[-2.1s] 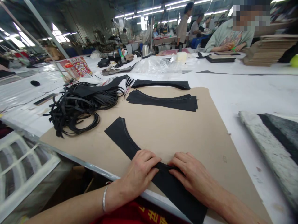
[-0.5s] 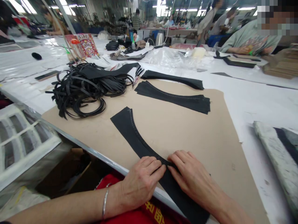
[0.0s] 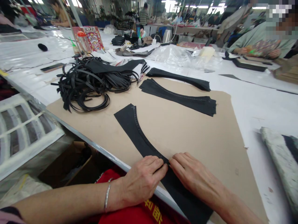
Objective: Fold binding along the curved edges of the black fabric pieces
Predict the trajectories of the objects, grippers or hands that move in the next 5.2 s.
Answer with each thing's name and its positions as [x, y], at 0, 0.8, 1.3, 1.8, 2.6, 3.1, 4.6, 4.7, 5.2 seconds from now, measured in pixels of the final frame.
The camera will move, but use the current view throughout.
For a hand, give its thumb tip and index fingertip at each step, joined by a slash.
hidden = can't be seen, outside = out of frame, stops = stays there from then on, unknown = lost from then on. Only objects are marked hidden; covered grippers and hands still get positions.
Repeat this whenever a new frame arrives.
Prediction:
curved black fabric piece with binding: [153, 157] [152, 157] [152, 157] [153, 158] [157, 161] [157, 160] [158, 161] [158, 162] [161, 162]
left hand: [160, 174]/[169, 168] [162, 175]/[168, 169] [161, 175]/[169, 167] [160, 175]/[171, 166] [169, 161]/[177, 164] [166, 166]/[176, 167] [166, 168]/[179, 166] [165, 170]/[178, 167] [168, 165]/[177, 163]
right hand: [176, 166]/[174, 173] [173, 163]/[174, 171] [175, 163]/[174, 167] [176, 167]/[174, 167] [184, 171]/[178, 171] [185, 173]/[176, 168] [184, 177]/[174, 170] [184, 178]/[174, 171] [184, 175]/[181, 168]

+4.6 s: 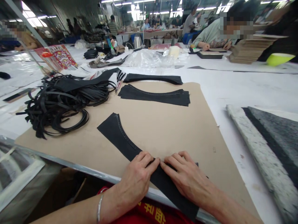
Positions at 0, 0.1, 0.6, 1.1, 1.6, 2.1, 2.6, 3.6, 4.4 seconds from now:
left hand: [151, 167]/[163, 161] [151, 169]/[162, 162] [151, 164]/[159, 159] [162, 164]/[173, 166] [161, 175]/[174, 167] [165, 175]/[178, 167] [168, 175]/[184, 168] [176, 176]/[192, 171] [179, 178]/[196, 171]
right hand: [169, 170]/[160, 166] [169, 171]/[160, 167] [169, 168]/[165, 162] [178, 169]/[176, 170] [183, 171]/[181, 174] [188, 172]/[184, 173] [195, 173]/[189, 175] [205, 176]/[196, 176] [217, 178]/[202, 173]

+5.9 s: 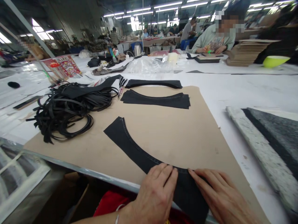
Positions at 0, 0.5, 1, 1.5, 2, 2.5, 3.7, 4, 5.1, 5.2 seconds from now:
curved black fabric piece with binding: [149, 166] [145, 162] [146, 167] [145, 171] [146, 173] [145, 172] [142, 174] [142, 173] stops
left hand: [173, 188]/[179, 174] [164, 184]/[171, 171] [149, 190]/[159, 188] [146, 188]/[156, 184] [154, 176]/[156, 166] [153, 174]/[154, 164] [152, 176]/[154, 169] [151, 175]/[150, 161] [153, 172]/[151, 157] [152, 172]/[150, 156]
right hand: [206, 186]/[190, 175] [182, 179]/[171, 168] [169, 172]/[168, 172] [161, 177]/[169, 180] [164, 180]/[164, 181] [167, 180]/[163, 180] [158, 177]/[157, 188] [159, 176]/[156, 183] [160, 173]/[158, 180] [159, 171]/[157, 178]

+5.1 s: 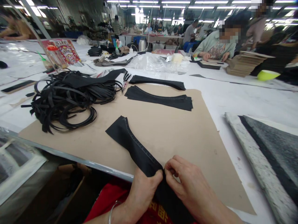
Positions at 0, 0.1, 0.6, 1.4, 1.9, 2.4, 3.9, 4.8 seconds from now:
left hand: [163, 167]/[159, 153] [163, 167]/[159, 153] [164, 168]/[163, 157] [167, 171]/[166, 157] [167, 172]/[163, 154] [168, 173]/[163, 155] [164, 171]/[157, 149] [164, 167]/[156, 148]
right hand: [169, 168]/[167, 175] [169, 167]/[167, 173] [171, 164]/[172, 175] [171, 162]/[173, 174] [170, 167]/[171, 177] [172, 170]/[168, 176] [169, 165]/[173, 177] [168, 167]/[172, 177]

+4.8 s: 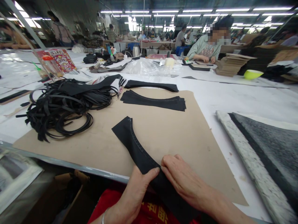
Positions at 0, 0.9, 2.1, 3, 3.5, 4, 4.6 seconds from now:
left hand: [158, 166]/[151, 149] [159, 165]/[151, 147] [158, 164]/[152, 150] [158, 163]/[155, 152] [158, 164]/[159, 163] [157, 165]/[154, 157] [157, 165]/[154, 155]
right hand: [163, 166]/[167, 176] [169, 171]/[166, 169] [162, 162]/[162, 169] [167, 163]/[161, 164] [166, 164]/[161, 172] [164, 167]/[161, 176] [163, 167]/[161, 175]

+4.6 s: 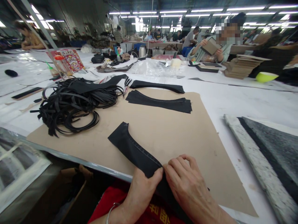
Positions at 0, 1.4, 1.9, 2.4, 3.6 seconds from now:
curved black fabric piece with binding: [151, 166] [154, 168] [154, 168] [155, 169] [167, 163]
left hand: [162, 166]/[159, 156] [163, 169]/[156, 149] [165, 172]/[158, 151] [165, 172]/[158, 151] [164, 161]/[173, 159]
right hand: [168, 169]/[166, 176] [170, 162]/[168, 170] [168, 170]/[167, 178] [171, 168]/[170, 178] [188, 171]/[178, 164]

